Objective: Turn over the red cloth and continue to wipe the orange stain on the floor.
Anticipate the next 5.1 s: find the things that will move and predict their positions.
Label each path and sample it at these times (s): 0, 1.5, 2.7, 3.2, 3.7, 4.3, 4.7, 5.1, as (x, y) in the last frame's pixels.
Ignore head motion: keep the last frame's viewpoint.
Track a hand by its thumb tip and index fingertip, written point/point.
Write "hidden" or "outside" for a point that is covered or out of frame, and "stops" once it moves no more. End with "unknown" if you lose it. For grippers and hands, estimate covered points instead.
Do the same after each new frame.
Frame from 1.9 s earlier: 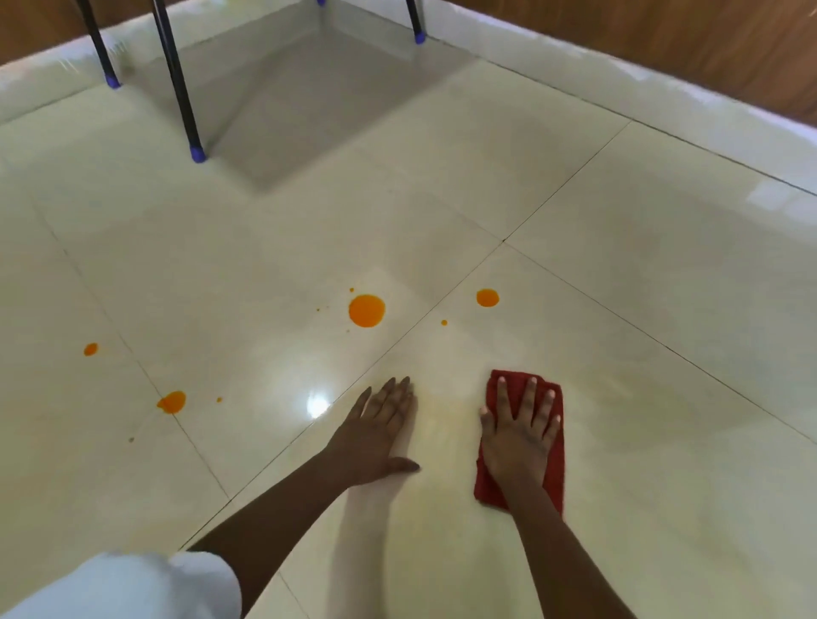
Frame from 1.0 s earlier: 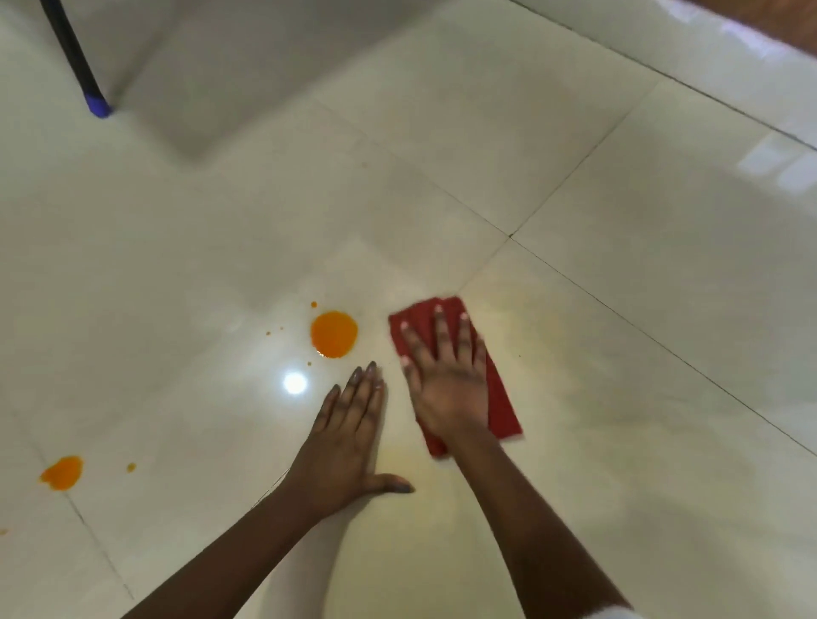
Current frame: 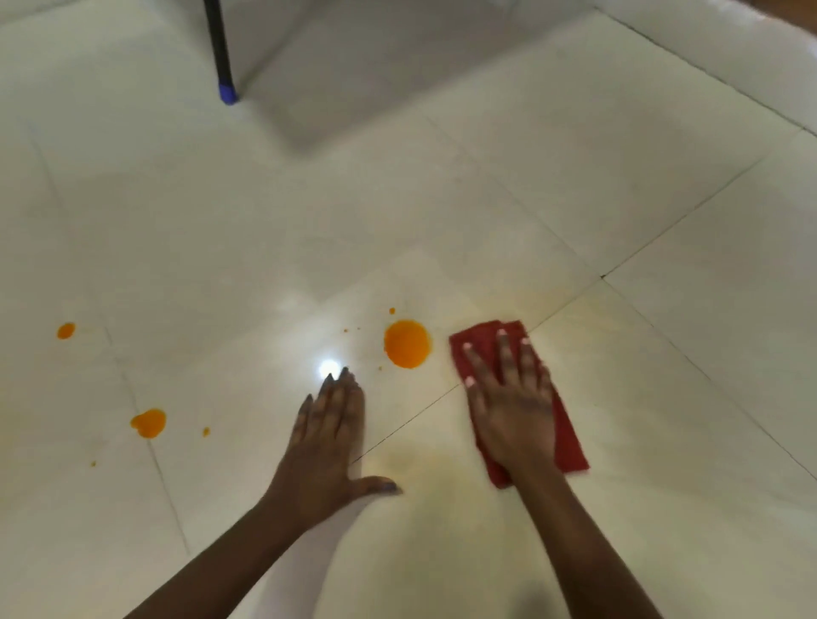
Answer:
red cloth: (517, 402) (475, 332) (309, 466) (173, 432) (130, 487) (183, 418) (149, 467) (96, 532)
left hand: (404, 485)/(359, 381) (355, 464)/(301, 402) (175, 562)/(97, 486) (131, 566)/(45, 500) (81, 589)/outside outside outside outside
right hand: (473, 381)/(471, 343) (440, 321)/(437, 289) (269, 459)/(264, 412) (125, 448)/(114, 405) (84, 516)/(57, 484) (136, 420)/(135, 382) (97, 489)/(94, 455) (51, 573)/(18, 559)

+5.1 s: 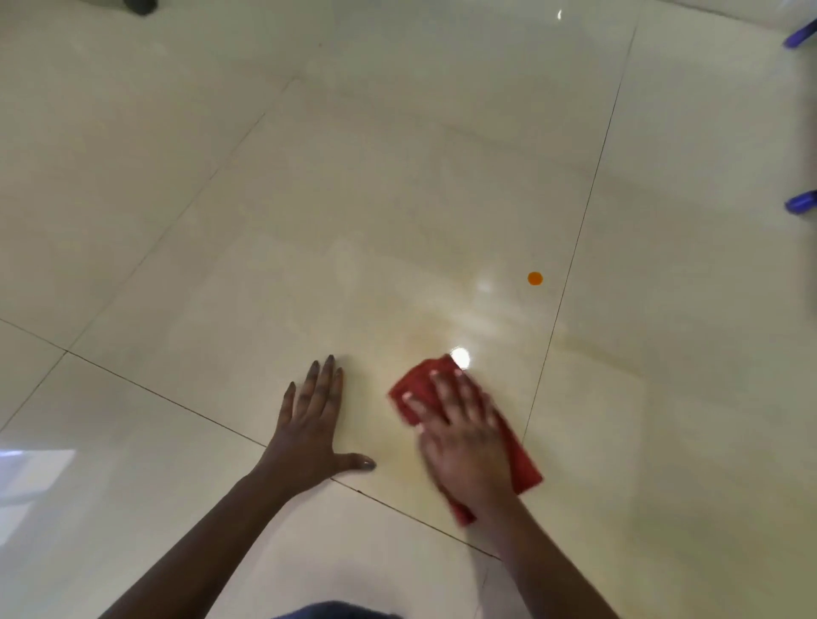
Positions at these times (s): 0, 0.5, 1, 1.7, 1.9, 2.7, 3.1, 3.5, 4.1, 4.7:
red cloth: (463, 439) (578, 397) (595, 315) (484, 296) (563, 315) (625, 324) (531, 317) (502, 324) (426, 305) (481, 444)
left hand: (380, 463)/(334, 363) (435, 433)/(385, 340) (463, 370)/(418, 292) (463, 367)/(418, 289) (463, 365)/(419, 289) (476, 378)/(436, 287) (478, 375)/(435, 285) (432, 382)/(383, 304) (397, 416)/(355, 327) (426, 467)/(393, 372)
right hand: (425, 430)/(413, 396) (542, 376)/(535, 347) (562, 289)/(571, 262) (450, 281)/(442, 254) (526, 300)/(521, 273) (598, 292)/(614, 268) (502, 292)/(511, 261) (468, 303)/(471, 273) (395, 292)/(390, 265) (443, 428)/(434, 392)

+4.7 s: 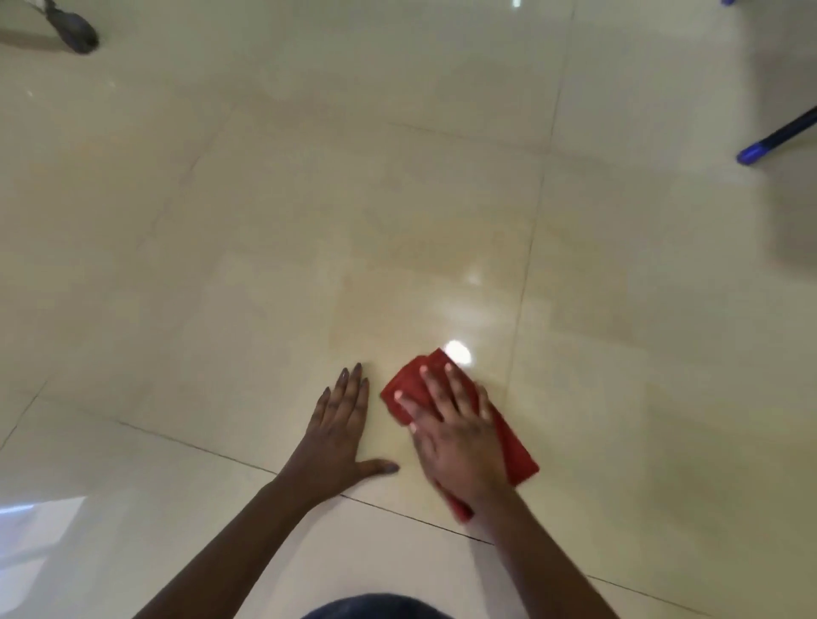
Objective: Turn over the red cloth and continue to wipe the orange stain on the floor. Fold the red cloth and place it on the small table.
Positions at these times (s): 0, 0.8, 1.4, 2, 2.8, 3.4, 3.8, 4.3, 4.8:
red cloth: (458, 434) (684, 437) (674, 421) hidden hidden hidden hidden hidden hidden
left hand: (402, 464)/(362, 374) (543, 484)/(530, 383) (680, 357)/(671, 382) unknown
right hand: (419, 423)/(407, 389) (650, 405)/(669, 373) (666, 390)/(686, 340) unknown

